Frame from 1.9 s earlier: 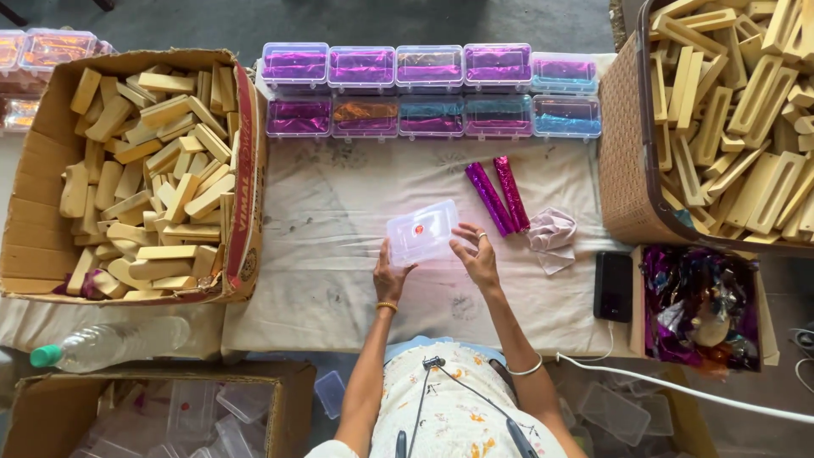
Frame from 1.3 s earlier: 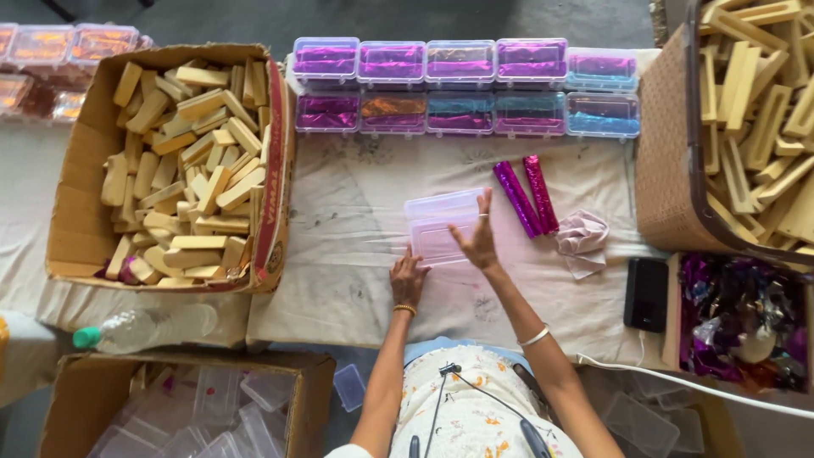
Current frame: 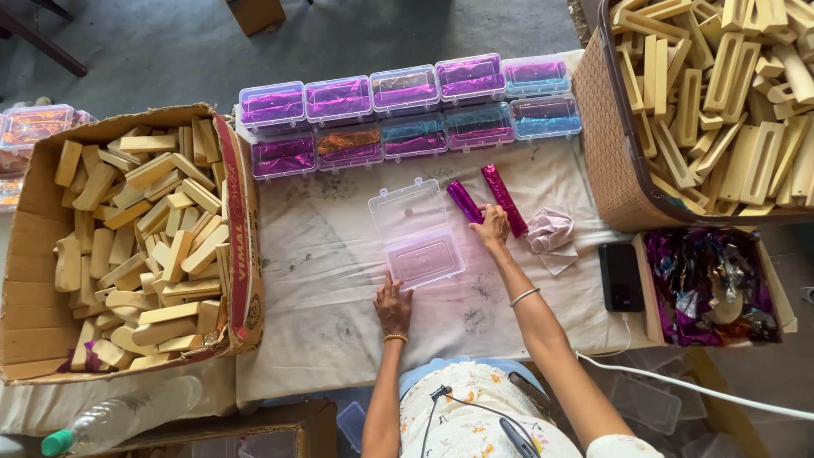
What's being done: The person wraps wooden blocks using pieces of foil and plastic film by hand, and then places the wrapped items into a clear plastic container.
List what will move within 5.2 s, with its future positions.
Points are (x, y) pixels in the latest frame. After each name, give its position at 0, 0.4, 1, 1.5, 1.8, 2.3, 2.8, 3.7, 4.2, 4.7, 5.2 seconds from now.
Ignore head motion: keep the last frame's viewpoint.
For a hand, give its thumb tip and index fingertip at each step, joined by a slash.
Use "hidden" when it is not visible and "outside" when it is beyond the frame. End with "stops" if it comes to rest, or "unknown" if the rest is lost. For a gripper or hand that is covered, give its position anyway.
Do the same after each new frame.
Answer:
purple foil-wrapped block: (468, 206) (468, 208) (441, 249) (433, 250) (438, 243) (437, 244) (440, 249) (422, 261) (428, 270) (440, 260) (441, 258)
left hand: (413, 289)/(401, 280) (414, 289)/(402, 280) (414, 275)/(392, 254) (417, 275)/(396, 253) (418, 276)/(398, 254) (419, 276)/(398, 254) (404, 268)/(390, 258) (427, 266)/(430, 266) (431, 268)/(429, 265) (433, 275)/(423, 261) (418, 275)/(396, 258)
right hand: (469, 225)/(480, 205) (469, 226)/(479, 209) (455, 262)/(453, 242) (439, 257)/(433, 240) (439, 250)/(431, 235) (439, 250)/(430, 234) (446, 257)/(439, 238) (435, 283)/(435, 261) (436, 290)/(442, 261) (454, 279)/(450, 251) (451, 266)/(439, 250)

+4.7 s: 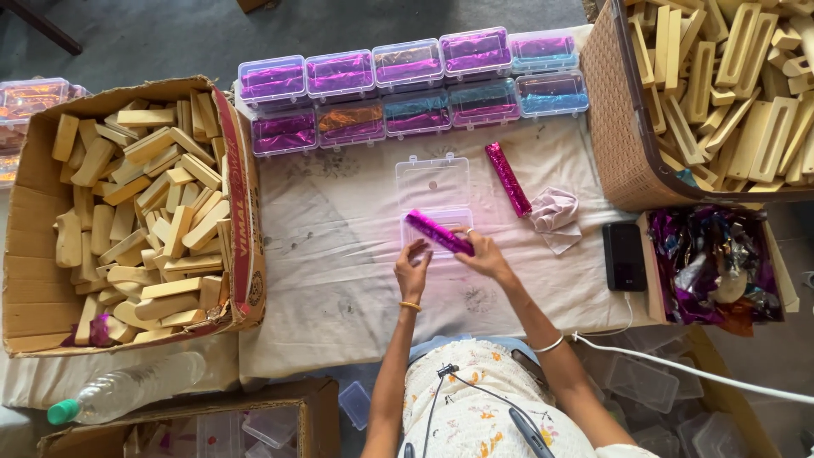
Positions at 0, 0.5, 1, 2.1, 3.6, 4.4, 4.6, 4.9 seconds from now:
magenta foil-wrapped block: (509, 179) (509, 179) (509, 179) (509, 179) (498, 178) (450, 242) (444, 241) (442, 241)
left hand: (433, 251)/(423, 237) (418, 252)/(396, 235) (419, 254)/(397, 236) stops
right hand: (454, 255)/(450, 227) (452, 243)/(439, 228) (445, 228)/(440, 207) (450, 231)/(447, 219) (493, 192)/(504, 186) (459, 244)/(456, 234) (451, 243)/(446, 231) (452, 243)/(447, 230)

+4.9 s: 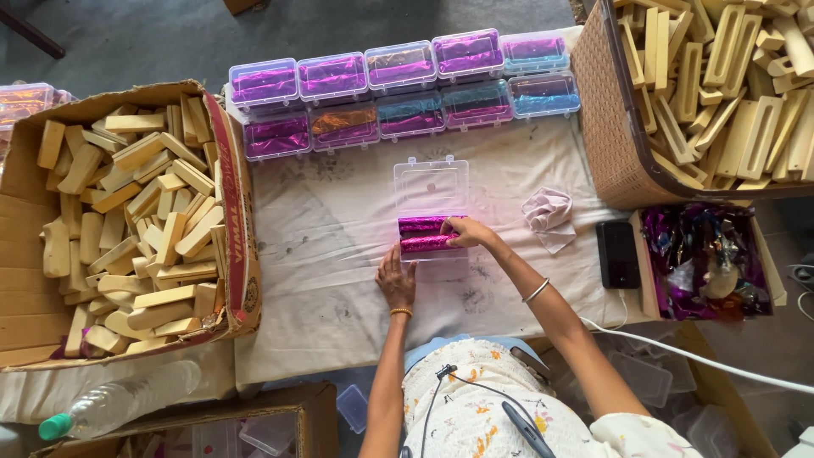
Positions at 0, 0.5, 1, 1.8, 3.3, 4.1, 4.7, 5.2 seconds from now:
clear plastic box with red sticker: (434, 239) (434, 239) (434, 239) (434, 239) (431, 233) (436, 221) (472, 197) (552, 68)
purple foil-wrapped block: (432, 225) (432, 225) (432, 225) (432, 225) (427, 224) (435, 211) (467, 190) hidden
magenta foil-wrapped block: (438, 243) (436, 244) (437, 244) (442, 242) (431, 240) (434, 227) (473, 209) hidden
left hand: (417, 260)/(395, 243) (416, 259)/(396, 241) (418, 258)/(395, 241) (429, 248)/(433, 231) (399, 236)/(380, 233) (426, 233)/(400, 216) (453, 249)/(436, 229) (465, 265)/(457, 243)
right hand: (447, 245)/(442, 232) (446, 245)/(442, 234) (446, 245)/(439, 236) (454, 252)/(456, 229) (452, 230)/(463, 215) (465, 228)/(471, 226) (475, 221)/(473, 221) (570, 74)/(550, 87)

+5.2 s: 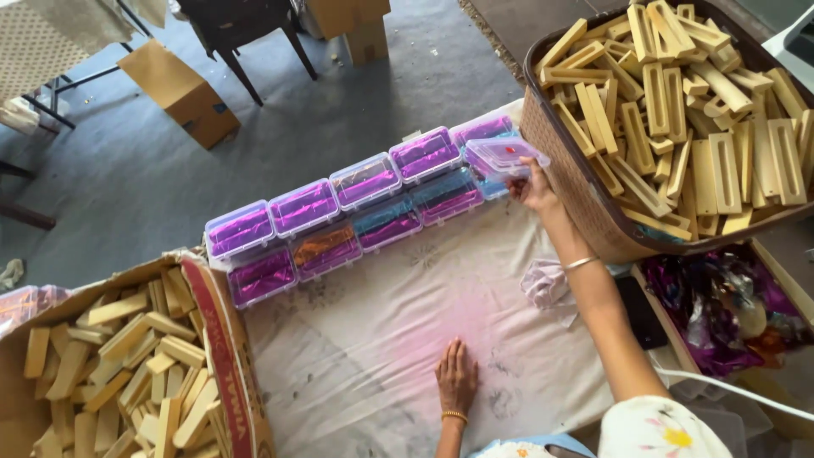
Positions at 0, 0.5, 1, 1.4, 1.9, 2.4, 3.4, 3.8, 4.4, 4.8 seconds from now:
clear plastic box with red sticker: (505, 158) (493, 139) (486, 137) stops
pale pink cloth: (544, 284) (544, 284) (544, 284) (544, 284) (544, 284) (544, 284) (555, 299) (537, 350) (500, 364) (512, 379)
slotted wooden block: hidden hidden hidden hidden hidden (465, 340) (446, 361) (427, 356) stops
slotted wooden block: hidden hidden hidden hidden hidden (470, 313) (478, 283) stops
left hand: (475, 361)/(461, 341) (475, 366)/(462, 345) (473, 368)/(459, 348) (468, 371)/(454, 349) (473, 370)/(460, 350) (448, 354)/(455, 340) (456, 378)/(440, 361) (489, 379)/(457, 351) (502, 374)/(472, 355) (466, 367)/(462, 361)
right hand: (523, 154)/(509, 167) (489, 154)/(501, 146) (465, 169)/(485, 178) (569, 99)/(571, 91) (605, 146)/(632, 130) (472, 332)/(479, 317) (553, 308)/(571, 301) (528, 337)/(526, 328) (503, 344)/(497, 337) (503, 344)/(496, 343)

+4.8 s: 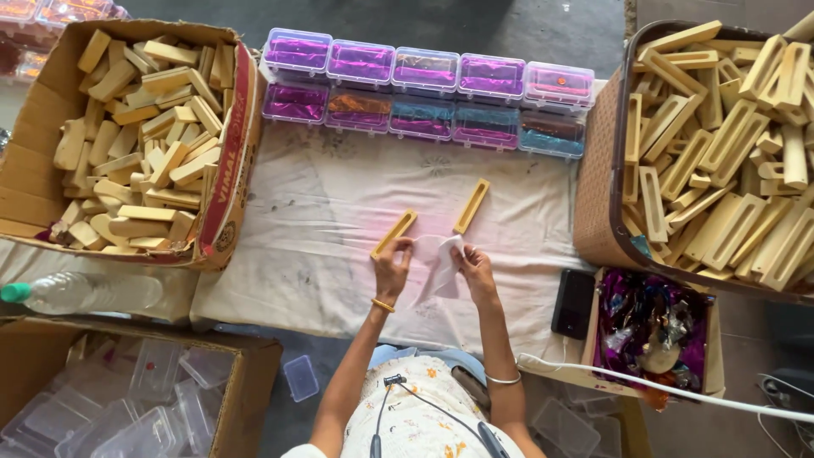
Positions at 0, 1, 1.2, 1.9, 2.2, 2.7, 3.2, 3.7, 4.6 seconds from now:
pale pink cloth: (439, 263) (380, 259) (390, 253) (398, 250) (391, 248) (390, 257) (402, 251) (401, 263) (399, 253)
left hand: (412, 246)/(411, 240) (372, 241)/(371, 218) (379, 248)/(381, 237) (373, 250)/(363, 242) (379, 242)/(376, 241) (373, 239)/(380, 224) (386, 251)/(388, 238) (384, 256)/(381, 241) (390, 232)/(384, 215)
right hand: (452, 249)/(448, 247) (401, 253)/(407, 238) (403, 255)/(409, 236) (424, 238)/(429, 233) (404, 244)/(408, 236) (390, 251)/(399, 228) (404, 247)/(414, 228) (397, 250)/(404, 234) (401, 260)/(406, 254)

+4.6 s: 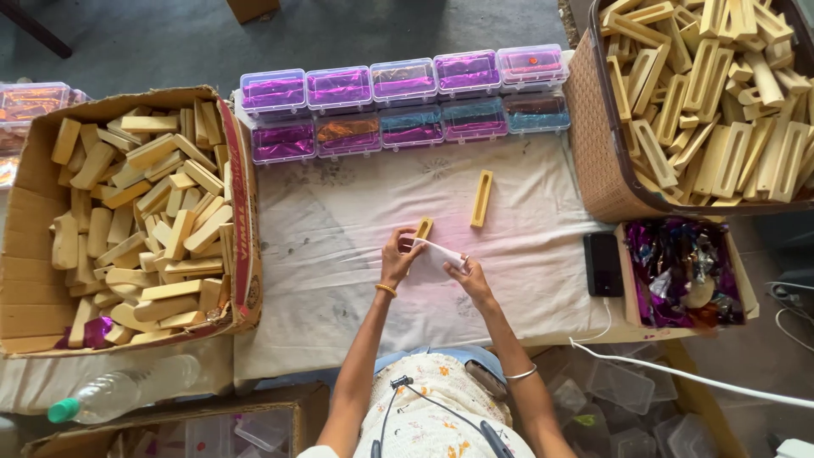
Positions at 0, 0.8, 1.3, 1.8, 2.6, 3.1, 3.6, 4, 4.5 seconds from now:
pale pink cloth: (436, 261) (442, 244) (441, 241) (441, 244) (444, 248) (449, 245) (437, 249) stops
slotted wooden block: (421, 234) (426, 244) (426, 243) (424, 246) (428, 250) (426, 253) (425, 254) (430, 251) (430, 248)
left hand: (425, 243)/(414, 229) (436, 249)/(425, 232) (431, 250)/(424, 232) (433, 245)/(421, 232) (423, 242)/(423, 237) (430, 249)/(427, 241) (421, 241)/(414, 239) (425, 238)/(420, 238) (423, 236)/(420, 235)
right hand: (442, 267)/(444, 260) (442, 249)/(443, 241) (458, 243)/(441, 241) (457, 247)/(442, 244) (439, 255)/(443, 247) (450, 256)/(447, 245) (436, 258)/(436, 244) (434, 253)/(437, 241) (435, 248)/(442, 240)

